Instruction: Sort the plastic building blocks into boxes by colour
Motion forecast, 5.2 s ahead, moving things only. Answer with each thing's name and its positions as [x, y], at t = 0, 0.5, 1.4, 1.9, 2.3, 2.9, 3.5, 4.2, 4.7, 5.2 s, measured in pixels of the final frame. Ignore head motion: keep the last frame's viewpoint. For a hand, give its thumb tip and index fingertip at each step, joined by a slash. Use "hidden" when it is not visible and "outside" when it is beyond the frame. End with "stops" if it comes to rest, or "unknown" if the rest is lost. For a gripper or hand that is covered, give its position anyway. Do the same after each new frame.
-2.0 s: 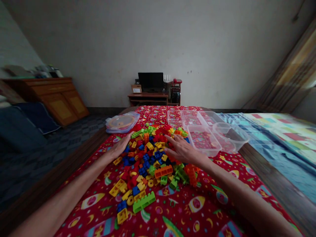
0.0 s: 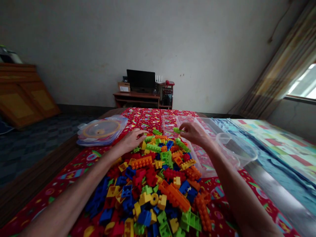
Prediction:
small green block: [177, 130] [213, 135] [213, 135] [213, 135] [213, 135] hidden hidden hidden hidden hidden
green block: [154, 148] [154, 148] [203, 117] [214, 122] [214, 135] hidden hidden hidden hidden hidden
long green block: hidden hidden hidden [155, 144] [157, 137] [180, 128] [195, 130] [212, 131] stops
wide green block: [166, 158] [166, 158] [166, 158] [166, 158] [166, 158] [166, 158] [166, 158] [162, 152] [210, 125] [213, 134]
left hand: [147, 136]/[148, 134] [147, 139]/[146, 136] [154, 145]/[157, 142] [153, 141]/[155, 134] [155, 143]/[157, 133] [163, 145]/[165, 139] [164, 160]/[162, 154] [163, 153]/[165, 147] [165, 156]/[163, 157] [161, 149]/[164, 144]
right hand: [181, 133]/[178, 133] [218, 125]/[217, 125] [206, 121]/[203, 121] [215, 126]/[215, 127] [208, 121]/[207, 115] [187, 127]/[182, 128] [202, 123]/[199, 121] [173, 151]/[165, 151] [214, 119]/[210, 119] [182, 135]/[180, 139]

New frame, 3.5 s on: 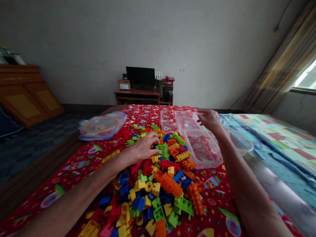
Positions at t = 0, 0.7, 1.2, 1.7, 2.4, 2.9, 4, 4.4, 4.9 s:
long green block: [190, 122] [207, 124] [207, 124] [207, 124] [207, 124] hidden hidden hidden hidden
wide green block: [162, 151] [157, 144] [205, 118] [207, 126] stops
small orange block: hidden hidden hidden hidden [165, 134] [173, 120] [170, 121] stops
orange block: hidden hidden hidden hidden hidden hidden hidden [164, 143] [169, 133]
long orange block: hidden hidden hidden hidden hidden hidden [135, 145] [141, 143] [146, 148]
left hand: [161, 152]/[158, 147] [159, 145]/[161, 140] [161, 148]/[159, 150] [157, 142]/[160, 137] [152, 140]/[153, 137] [144, 149]/[151, 138] [144, 137]/[147, 132] [147, 135]/[150, 129] [155, 139]/[155, 137]
right hand: [198, 116]/[195, 115] [169, 143]/[161, 143] [210, 112]/[207, 112] [178, 128]/[176, 132] [167, 138]/[170, 141] [176, 125]/[175, 127] [166, 143]/[167, 143] [163, 142]/[164, 143] [166, 129]/[168, 134]

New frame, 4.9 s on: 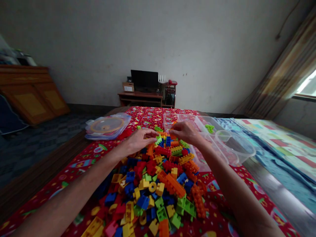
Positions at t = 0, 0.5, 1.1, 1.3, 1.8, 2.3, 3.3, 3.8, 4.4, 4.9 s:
orange block: [173, 135] [168, 123] [168, 123] [168, 123] [168, 123] [168, 123] hidden hidden hidden hidden
long orange block: [151, 148] [153, 135] [173, 122] [175, 121] [174, 124] stops
long red block: [163, 151] [163, 151] [163, 151] [163, 151] [164, 151] [166, 143] [200, 135] [200, 134] [201, 152] [201, 152]
left hand: [160, 140]/[159, 138] [152, 124]/[150, 127] [143, 133]/[144, 130] [140, 134]/[143, 131] [146, 140]/[147, 139] [156, 145]/[157, 138] [150, 147]/[157, 139] [154, 146]/[151, 146] [154, 140]/[151, 141] [149, 150]/[154, 144]
right hand: [170, 131]/[172, 136] [152, 142]/[155, 145] [177, 127]/[177, 126] [179, 120]/[179, 115] [164, 150]/[162, 150] [170, 145]/[166, 149] [204, 134]/[199, 131] [202, 133]/[198, 131] [181, 129]/[178, 127] [167, 139]/[167, 143]

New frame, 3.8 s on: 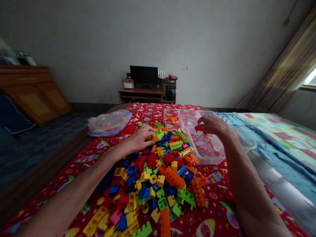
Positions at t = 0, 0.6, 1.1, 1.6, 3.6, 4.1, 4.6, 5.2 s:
long red block: [199, 128] [201, 146] stops
small yellow block: hidden hidden [162, 134] [178, 120] [194, 118] stops
left hand: [155, 141]/[151, 141] [154, 135]/[151, 136] [149, 145]/[154, 139] [152, 135]/[153, 132] [152, 138]/[155, 135] [151, 136]/[154, 136] [140, 129]/[142, 130] [153, 137]/[157, 131]
right hand: [202, 128]/[198, 125] [180, 124]/[178, 122] [167, 134]/[167, 138] [182, 122]/[179, 122] [174, 138]/[172, 138] [183, 129]/[177, 129] [179, 112]/[175, 109] [162, 153]/[154, 152]

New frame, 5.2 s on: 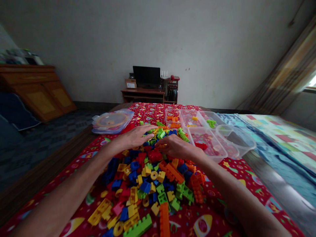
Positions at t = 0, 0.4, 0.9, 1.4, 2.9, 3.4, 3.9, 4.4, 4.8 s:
long yellow block: hidden [169, 141] [185, 124] [195, 119] [191, 125] stops
orange block: hidden hidden hidden hidden [155, 138] [162, 133] [175, 119] stops
left hand: [154, 135]/[158, 129] outside/[205, 229] [185, 185]/[190, 177] [166, 154]/[174, 146] [152, 140]/[152, 137] [161, 136]/[159, 133] [155, 144]/[158, 141] [155, 148]/[156, 143] [159, 138]/[155, 141]
right hand: [163, 151]/[155, 150] [169, 134]/[162, 135] [187, 117]/[183, 117] [199, 120]/[196, 114] [175, 138]/[169, 137] [165, 136]/[169, 138] [182, 114]/[184, 121] [172, 130]/[169, 133] [165, 137]/[162, 135]

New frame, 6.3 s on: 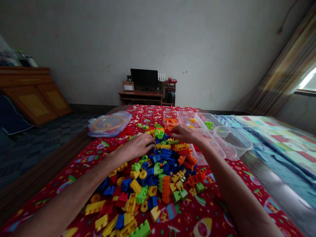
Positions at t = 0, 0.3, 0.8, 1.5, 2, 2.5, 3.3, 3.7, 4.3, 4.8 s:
red block: [171, 135] [174, 133] [189, 121] [202, 144] stops
small yellow block: hidden hidden hidden hidden hidden [165, 134] [188, 127] [187, 125] [188, 126] [190, 127]
small red block: hidden hidden hidden hidden hidden hidden [158, 136] [161, 135] [171, 129] [199, 142]
left hand: [154, 145]/[155, 146] [154, 144]/[155, 145] [154, 145]/[155, 146] [155, 144]/[156, 146] [147, 141]/[148, 136] unknown
right hand: [172, 136]/[174, 140] [177, 135]/[175, 137] [190, 123]/[188, 125] [188, 133]/[186, 135] [178, 134]/[172, 132] [167, 131]/[161, 130] [194, 130]/[190, 132] [185, 126]/[183, 125] [170, 132]/[166, 130] [195, 128]/[192, 128]

